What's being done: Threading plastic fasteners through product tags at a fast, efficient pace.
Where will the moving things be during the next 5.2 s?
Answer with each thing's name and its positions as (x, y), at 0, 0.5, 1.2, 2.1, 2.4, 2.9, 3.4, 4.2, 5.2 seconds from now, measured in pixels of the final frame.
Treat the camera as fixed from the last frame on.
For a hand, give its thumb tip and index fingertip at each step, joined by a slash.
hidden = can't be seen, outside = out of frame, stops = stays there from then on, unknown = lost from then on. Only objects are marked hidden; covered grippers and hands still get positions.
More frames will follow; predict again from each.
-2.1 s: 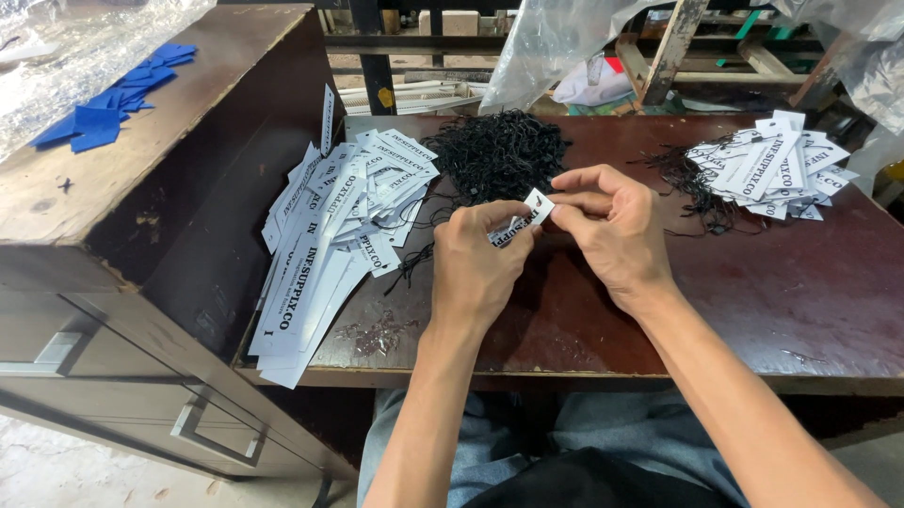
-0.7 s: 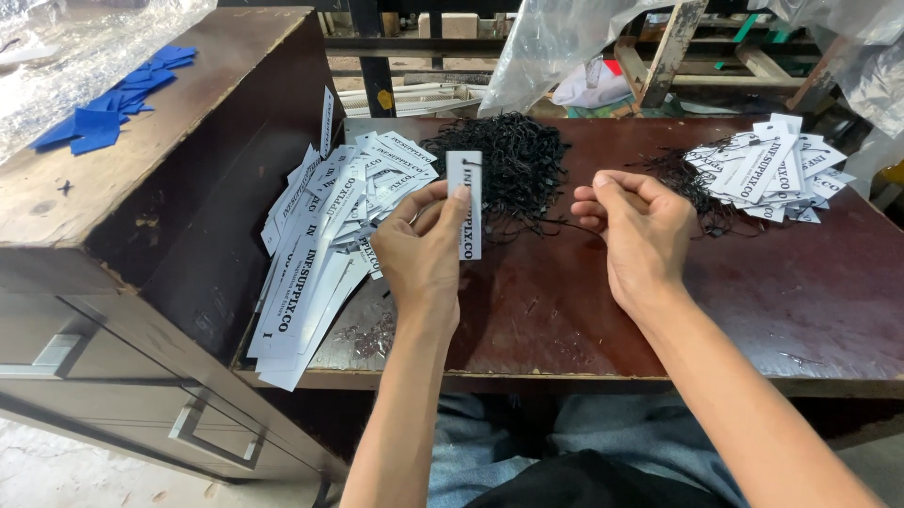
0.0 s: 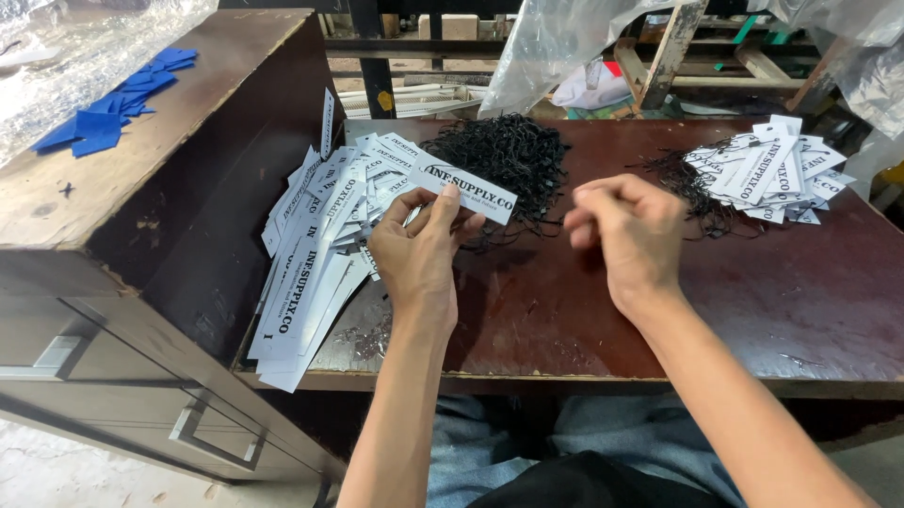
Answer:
white INF.SUPPLY.CO tag: (466, 188) (483, 193) (714, 134) (758, 175) stops
black string fastener: (431, 171) (452, 166) hidden hidden hidden hidden hidden hidden hidden
left hand: (455, 190)/(447, 193) (475, 192)/(466, 192) (481, 195)/(482, 195) (479, 195)/(484, 198) (480, 200)/(483, 195) (481, 202)/(484, 197) (480, 203)/(483, 198) (510, 222)/(493, 191) (449, 188)/(435, 179)
right hand: (580, 191)/(575, 192) (533, 227)/(526, 226) (730, 174)/(734, 171) (669, 179)/(667, 189) (538, 204)/(537, 198) (579, 205)/(566, 198) (552, 216)/(553, 211) (514, 241)/(514, 235) (558, 222)/(564, 231)

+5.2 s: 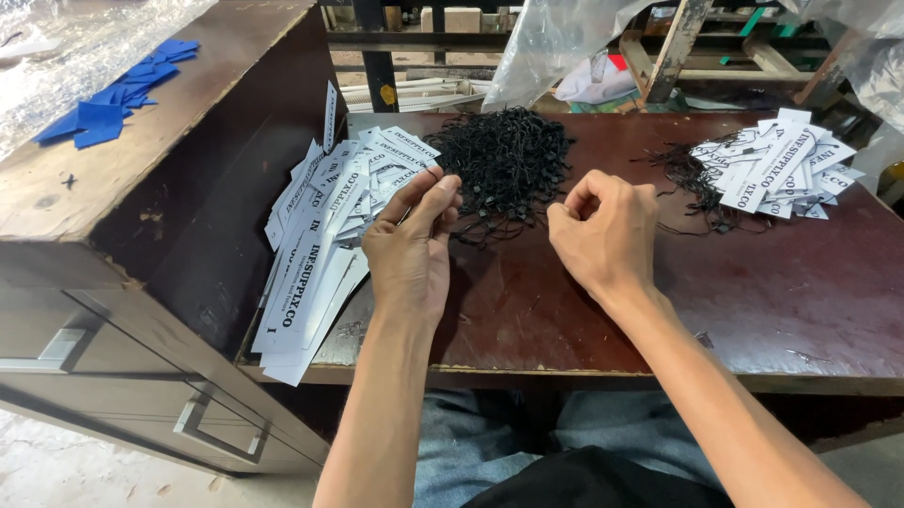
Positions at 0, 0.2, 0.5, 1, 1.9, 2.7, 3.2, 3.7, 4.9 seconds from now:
white INF.SUPPLY.CO tag: hidden hidden hidden hidden hidden hidden hidden (468, 183) (491, 200)
black string fastener: hidden hidden hidden (511, 216) (515, 210) (524, 209) (526, 211) (530, 211) (537, 197)
left hand: (454, 182)/(439, 173) (493, 201)/(484, 187) (497, 208)/(496, 197) (500, 198)/(498, 192) (500, 201)/(499, 205) (376, 205)/(363, 192) (378, 195)/(375, 186) (468, 185)/(471, 188) (530, 202)/(474, 164)
right hand: (563, 217)/(569, 227) (545, 219)/(536, 216) (508, 235)/(510, 220) (524, 206)/(524, 218) (507, 221)/(517, 195) (525, 214)/(528, 209) (526, 218)/(532, 210) (532, 209)/(537, 204) (535, 189)/(534, 187)

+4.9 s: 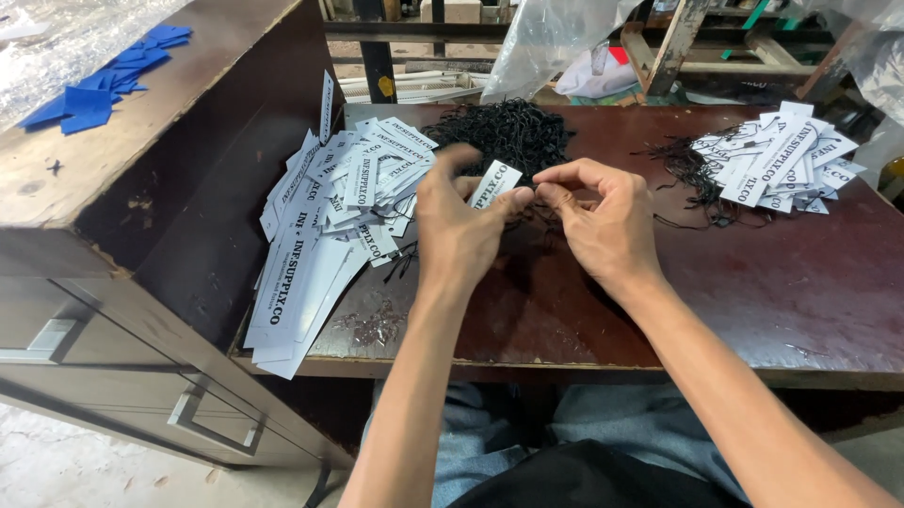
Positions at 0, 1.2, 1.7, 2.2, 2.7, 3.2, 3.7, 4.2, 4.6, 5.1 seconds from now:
white INF.SUPPLY.CO tag: (489, 190) (464, 179) (475, 177) (478, 177) (488, 175) (494, 178) (483, 171) (483, 171) (468, 166) (436, 167)
black string fastener: (535, 188) (526, 191) (526, 189) (520, 196) (533, 199) (534, 197) (517, 200) (519, 200) (537, 198) (529, 190)
left hand: (529, 193)/(472, 154) (480, 186)/(456, 177) (506, 191)/(469, 179) (499, 199)/(433, 155) (524, 214)/(534, 196) (512, 193)/(520, 190) (503, 183)/(503, 176) (512, 197)/(510, 180) (488, 187)/(460, 179) (461, 183)/(448, 173)
right hand: (534, 180)/(533, 177) (533, 188)/(526, 189) (526, 190)/(516, 194) (520, 195)/(511, 195) (539, 189)/(521, 195) (542, 190)/(529, 187) (524, 204)/(517, 188) (524, 194)/(524, 184) (568, 166)/(566, 164) (590, 157)/(592, 155)

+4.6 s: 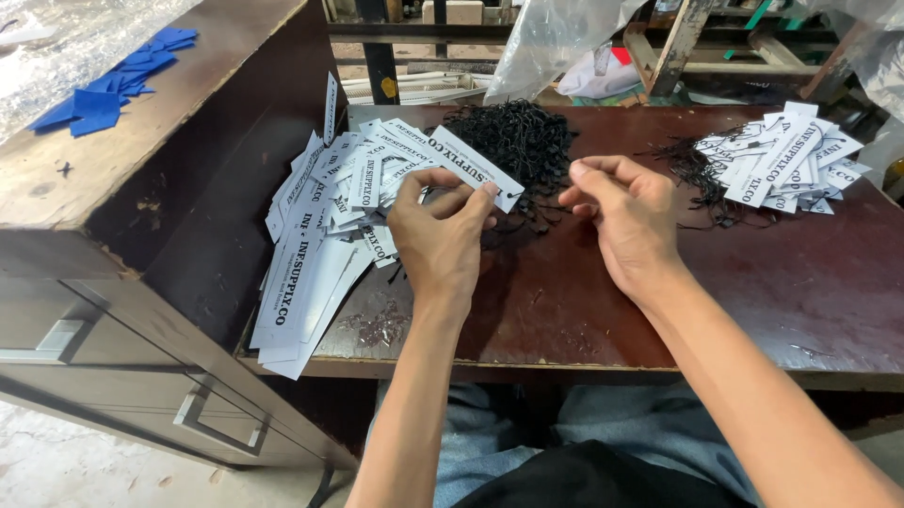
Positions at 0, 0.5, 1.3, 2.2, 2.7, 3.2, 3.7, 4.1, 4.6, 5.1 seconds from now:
white INF.SUPPLY.CO tag: (473, 168) (441, 169) (454, 169) (676, 125) (772, 151) stops
left hand: (492, 189)/(465, 180) (465, 185)/(452, 174) (474, 184)/(462, 174) (502, 184)/(499, 177) (500, 185)/(504, 186) (501, 190)/(511, 185) (520, 206)/(522, 190) (511, 208)/(518, 177) (500, 205)/(509, 193) (511, 214)/(515, 187)
right hand: (572, 168)/(569, 165) (594, 158)/(596, 157) (551, 174)/(558, 171) (697, 165)/(700, 161) (797, 174)/(771, 201) (571, 168)/(574, 158) (529, 206)/(530, 202) (517, 196)/(530, 196) (519, 181)/(530, 194) (509, 192)/(519, 191)

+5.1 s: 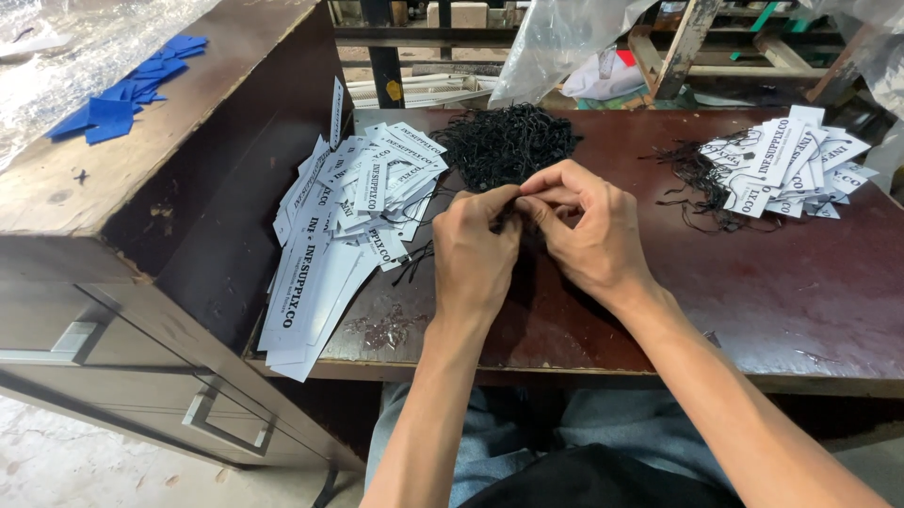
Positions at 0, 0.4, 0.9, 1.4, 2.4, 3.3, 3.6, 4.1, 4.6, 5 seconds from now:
white INF.SUPPLY.CO tag: (371, 183) (371, 183) (371, 183) (371, 183) (371, 183) hidden hidden (521, 196) (534, 187) (545, 191)
black string fastener: hidden hidden hidden (519, 194) (563, 196) (559, 190) (562, 189) (557, 179) (565, 170) (562, 170)
left hand: (516, 218)/(520, 192) (495, 192)/(498, 185) (498, 175)/(498, 165) (518, 183)/(530, 184) (557, 218)/(568, 223) (383, 193)/(362, 168) (384, 182)/(365, 148) (521, 215)/(497, 204) (524, 218)/(525, 159) (532, 227)/(546, 170)
right hand: (514, 197)/(524, 195) (543, 184)/(541, 183) (525, 209)/(525, 202) (529, 197)/(528, 183) (563, 176)/(582, 145) (564, 175)/(572, 165) (564, 176)/(569, 171) (554, 179)/(556, 177) (564, 173)/(562, 168) (566, 178)/(558, 168)

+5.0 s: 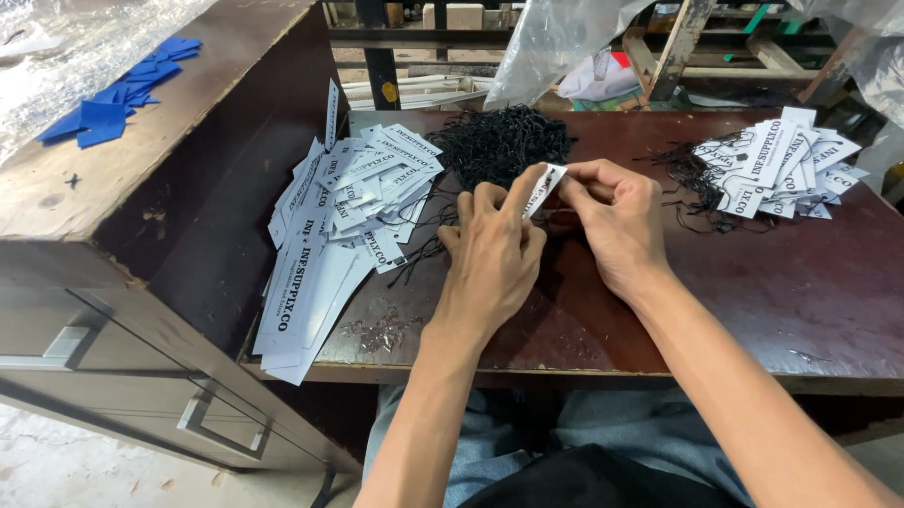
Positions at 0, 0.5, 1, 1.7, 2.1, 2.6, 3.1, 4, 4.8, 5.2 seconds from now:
white INF.SUPPLY.CO tag: (538, 195) (536, 200) (525, 213) (534, 246) (524, 244) (530, 246) (530, 246) (504, 184) (520, 177) (530, 172)
black string fastener: (555, 174) (549, 178) (545, 182) (537, 198) (531, 197) (533, 197) (523, 199) (457, 164) (468, 165) (485, 152)
left hand: (525, 231)/(539, 174) (524, 239)/(543, 178) (539, 205)/(537, 185) (538, 189)/(536, 181) (533, 186)/(522, 173) (533, 193)/(532, 181) (511, 174)/(514, 182) (437, 167)/(439, 167) (436, 157)/(438, 162) (475, 121)/(482, 127)
right hand: (558, 181)/(551, 172) (550, 179)/(544, 172) (548, 189)/(539, 183) (531, 189)/(527, 183) (529, 188)/(519, 189) (536, 193)/(524, 192) (527, 195)/(516, 198) (522, 209)/(533, 197) (552, 191)/(554, 178) (558, 185)/(559, 172)

